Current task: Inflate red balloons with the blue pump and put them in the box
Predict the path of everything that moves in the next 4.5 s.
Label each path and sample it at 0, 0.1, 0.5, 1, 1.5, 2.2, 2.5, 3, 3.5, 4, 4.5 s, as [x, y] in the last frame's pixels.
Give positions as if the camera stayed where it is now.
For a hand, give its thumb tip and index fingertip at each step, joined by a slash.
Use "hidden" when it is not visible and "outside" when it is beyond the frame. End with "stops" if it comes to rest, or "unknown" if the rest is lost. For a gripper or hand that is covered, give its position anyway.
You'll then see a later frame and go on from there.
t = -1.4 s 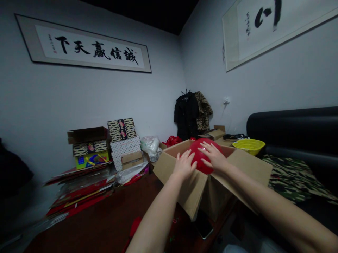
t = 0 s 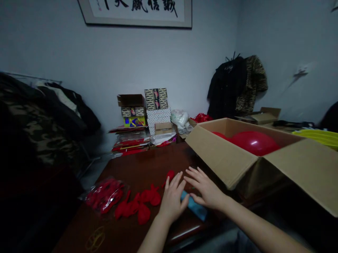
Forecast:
small red balloon: hidden hidden hidden [151, 199] [153, 204] [158, 212] [158, 212] [158, 205] [158, 197] [157, 197] [156, 194]
blue hand pump: [194, 206] [194, 206] [194, 206] [194, 206] [194, 206] [194, 206] [194, 206] [194, 206] [191, 203] [188, 200] [185, 197]
left hand: [187, 195]/[188, 178] [177, 204]/[179, 186] [152, 220]/[155, 204] [145, 224]/[146, 208] [148, 221]/[144, 206] [157, 219]/[156, 205] [157, 218]/[164, 207] [159, 210]/[163, 206] [155, 205]/[162, 204] [159, 199]/[160, 199] [154, 196]/[154, 193]
right hand: [194, 194]/[184, 178] [186, 203]/[176, 187] [167, 218]/[158, 204] [158, 207]/[154, 204] [155, 198]/[153, 200] [173, 199]/[171, 189] [179, 201]/[179, 187] [164, 211]/[164, 207] [158, 190]/[158, 189] [164, 206]/[159, 201] [177, 200]/[181, 191]

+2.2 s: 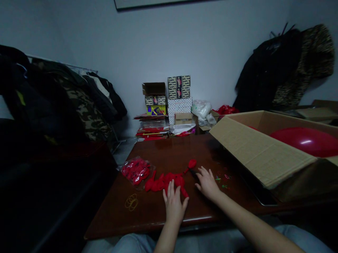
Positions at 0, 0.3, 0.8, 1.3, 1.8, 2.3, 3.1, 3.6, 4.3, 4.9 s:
small red balloon: [183, 190] [183, 190] [184, 184] [185, 179] [185, 178] [183, 175] [166, 168] [170, 169] [173, 165] [174, 165]
blue hand pump: [214, 187] [214, 187] [214, 187] [213, 186] [211, 185] [210, 184] [204, 192] [206, 201] [200, 204] [202, 205]
left hand: [183, 197]/[182, 185] [182, 196]/[189, 189] [186, 190]/[189, 187] [183, 185]/[189, 185] [186, 181]/[186, 181] [181, 177]/[181, 174] [170, 166]/[170, 166] [176, 168]/[176, 168] [175, 165]/[179, 165] [176, 167]/[178, 165]
right hand: [198, 184]/[195, 174] [203, 186]/[203, 173] [191, 192]/[190, 188] [186, 172]/[185, 171] [192, 187]/[187, 182] [202, 185]/[206, 178] [198, 194]/[199, 185] [195, 197]/[197, 189] [188, 192]/[189, 186] [188, 188]/[188, 184]

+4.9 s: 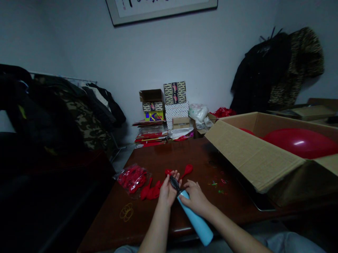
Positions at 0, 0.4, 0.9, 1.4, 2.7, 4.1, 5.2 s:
small red balloon: [168, 172] [166, 171] [154, 166] [158, 165] [158, 162] [155, 163] [154, 164]
blue hand pump: [193, 214] [191, 212] [195, 221] [199, 221] [191, 218] [191, 221] [181, 206]
left hand: [170, 175]/[172, 173] [169, 172]/[170, 173] [162, 166]/[161, 166] [165, 170]/[164, 170] [165, 169]/[165, 171] [163, 171]/[162, 173] [162, 172]/[162, 173]
right hand: [180, 196]/[182, 192] [179, 196]/[182, 193] [179, 208]/[184, 195] [183, 204]/[188, 197] [177, 202]/[184, 195] [176, 207]/[183, 198] [169, 194]/[176, 187]

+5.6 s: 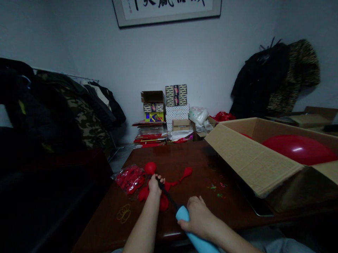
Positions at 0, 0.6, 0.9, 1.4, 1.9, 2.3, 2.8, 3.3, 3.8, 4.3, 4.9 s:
small red balloon: [151, 169] [156, 166] [156, 165] [150, 162] [149, 163] [157, 161] [150, 164] [154, 164] [153, 166] [155, 162] [152, 165]
blue hand pump: [193, 231] [184, 216] [179, 215] [193, 230] [194, 226] [180, 210] [193, 231] [194, 227] [178, 216] [194, 233] [185, 216]
left hand: [157, 174]/[156, 176] [164, 175]/[163, 177] [162, 175]/[162, 178] [157, 170]/[157, 172] [157, 170]/[156, 173] [164, 172]/[164, 175] [158, 172]/[158, 174] [160, 172]/[160, 175] [161, 174]/[161, 177] [159, 172]/[159, 174] [163, 173]/[164, 176]
right hand: [178, 220]/[186, 209] [172, 200]/[177, 194] [167, 200]/[174, 192] [181, 219]/[188, 207] [177, 211]/[183, 202] [169, 195]/[176, 189] [182, 222]/[189, 211] [180, 211]/[185, 204] [167, 200]/[175, 195] [185, 225]/[190, 215] [171, 198]/[178, 193]

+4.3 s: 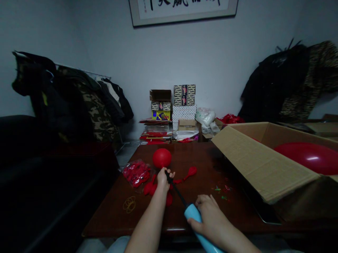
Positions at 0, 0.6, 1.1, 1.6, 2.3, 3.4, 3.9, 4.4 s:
small red balloon: [162, 158] [160, 161] [159, 160] [157, 160] [159, 159] [157, 158] [149, 157] [154, 156]
blue hand pump: [200, 229] [191, 212] [191, 223] [198, 225] [185, 211] [185, 203] [190, 209] [193, 211]
right hand: [191, 220]/[195, 211] [178, 194]/[184, 190] [184, 216]/[190, 207] [187, 212]/[191, 206] [176, 205]/[183, 195] [175, 195]/[182, 187] [183, 212]/[188, 199] [187, 212]/[194, 205]

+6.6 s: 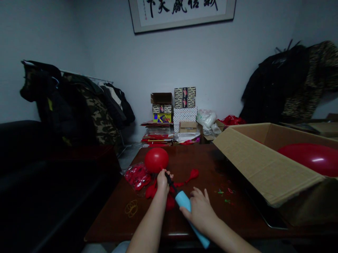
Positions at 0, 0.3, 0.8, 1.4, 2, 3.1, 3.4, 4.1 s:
blue hand pump: [190, 216] [198, 220] [194, 213] [191, 213] [202, 221] [190, 210] [199, 220] [197, 215]
right hand: [182, 206]/[189, 202] [194, 219]/[199, 213] [185, 202]/[190, 195] [184, 202]/[189, 199] [198, 217]/[201, 211] [182, 197]/[189, 193] [194, 214]/[198, 209] [188, 200]/[194, 198]

